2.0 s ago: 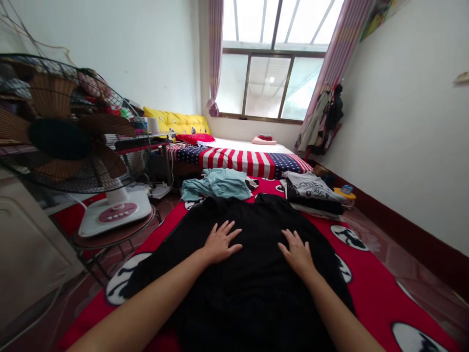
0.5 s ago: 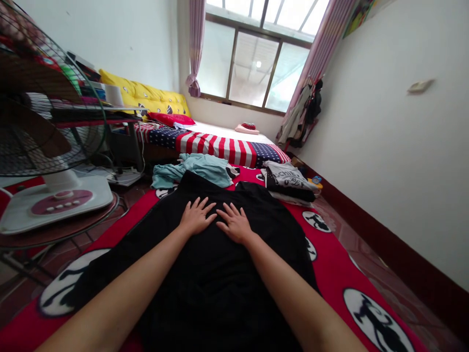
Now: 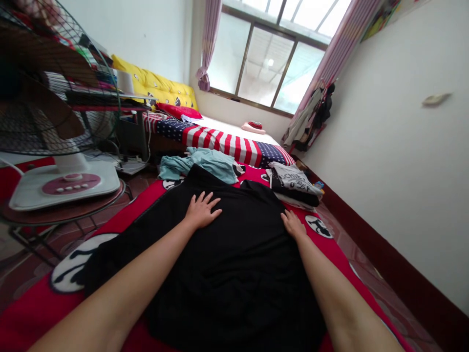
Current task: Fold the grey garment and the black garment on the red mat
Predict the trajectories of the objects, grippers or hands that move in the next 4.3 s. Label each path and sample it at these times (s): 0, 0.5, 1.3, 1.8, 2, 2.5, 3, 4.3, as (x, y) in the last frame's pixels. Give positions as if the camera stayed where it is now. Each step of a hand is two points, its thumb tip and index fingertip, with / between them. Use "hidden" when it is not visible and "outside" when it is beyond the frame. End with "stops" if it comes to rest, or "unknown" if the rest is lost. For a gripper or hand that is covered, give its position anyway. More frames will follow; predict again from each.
black garment: (226, 259) (225, 260) (225, 255) (225, 255) (225, 255) (225, 255) (222, 255) (227, 233)
right hand: (284, 213)/(287, 210) (291, 223)/(291, 224) (255, 218)/(257, 208) (252, 220)/(253, 212) (253, 219)/(254, 212) (254, 219)/(253, 212) (253, 219)/(254, 212) (274, 211)/(270, 205)

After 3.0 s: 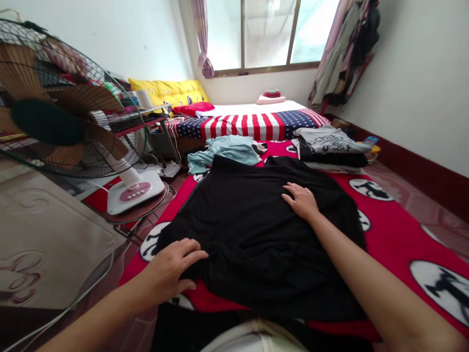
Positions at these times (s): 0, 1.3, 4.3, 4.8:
black garment: (256, 230) (259, 211) (263, 226) (266, 229)
left hand: (191, 277)/(207, 258) (252, 214)/(255, 212) (177, 246)/(185, 238) (179, 255)/(183, 256)
right hand: (283, 194)/(283, 187) (305, 181)/(300, 177) (430, 323)/(387, 275) (416, 347)/(385, 322)

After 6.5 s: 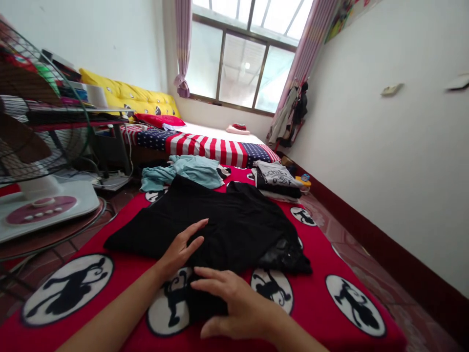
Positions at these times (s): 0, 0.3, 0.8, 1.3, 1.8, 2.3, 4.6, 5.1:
left hand: (202, 235)/(208, 220) (208, 240)/(215, 235) (173, 225)/(186, 216) (170, 220)/(175, 217) (171, 219)/(173, 217) (221, 280)/(230, 253) (254, 253)/(254, 236) (217, 210)/(221, 206)
right hand: (205, 327)/(195, 282) (276, 235)/(274, 229) (279, 238)/(284, 230) (290, 237)/(290, 244) (286, 242)/(289, 247) (289, 254)/(292, 255) unknown

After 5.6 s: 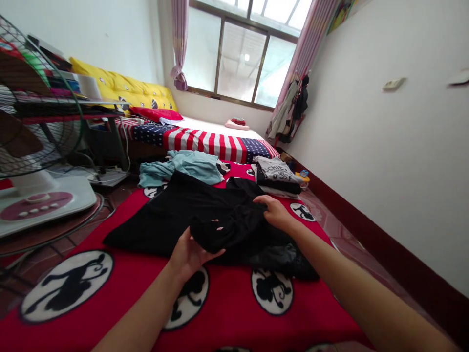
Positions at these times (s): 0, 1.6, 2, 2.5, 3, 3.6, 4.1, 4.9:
black garment: (214, 223) (216, 221) (220, 221) (225, 223) (225, 223) (224, 221) (227, 223) (223, 219)
left hand: (199, 221)/(215, 221) (156, 217)/(156, 211) (202, 226)/(208, 222) (198, 227)/(202, 219) (183, 223)/(190, 214) (176, 238)/(184, 238) (152, 215)/(146, 207) (217, 221)/(224, 219)
right hand: (267, 214)/(251, 204) (282, 233)/(278, 235) (260, 224)/(251, 223) (227, 238)/(225, 220) (230, 239)/(229, 238) (235, 245)/(235, 246) (231, 242)/(234, 246) (231, 244)/(229, 246)

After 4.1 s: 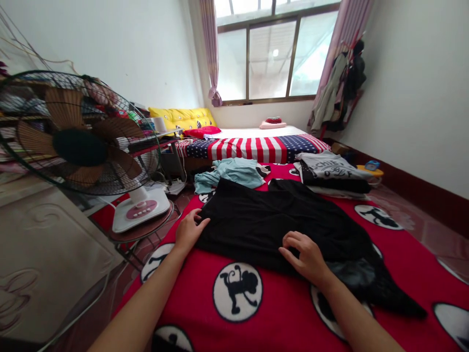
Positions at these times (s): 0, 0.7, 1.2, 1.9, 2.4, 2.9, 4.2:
black garment: (275, 227) (270, 223) (262, 226) (258, 224) (262, 225) (258, 222) (276, 226)
left hand: (207, 218)/(203, 211) (264, 225)/(272, 223) (288, 256)/(288, 235) (284, 251)/(283, 255) (288, 229)/(293, 216) (296, 225)/(298, 216) (242, 230)/(240, 215)
right hand: (281, 247)/(286, 252) (282, 249)/(280, 251) (341, 243)/(331, 230) (375, 252)/(368, 245) (332, 239)/(332, 242) (339, 241)/(340, 247) (300, 240)/(298, 225)

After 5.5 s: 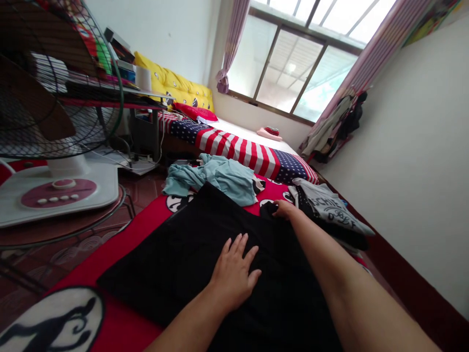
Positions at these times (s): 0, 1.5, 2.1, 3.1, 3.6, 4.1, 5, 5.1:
black garment: hidden (252, 282) (247, 284) (244, 298) (228, 280) (246, 295) (254, 285) (257, 282)
left hand: (262, 272)/(259, 247) (252, 265)/(254, 256) (246, 259)/(251, 252) (179, 221)/(188, 224) unknown

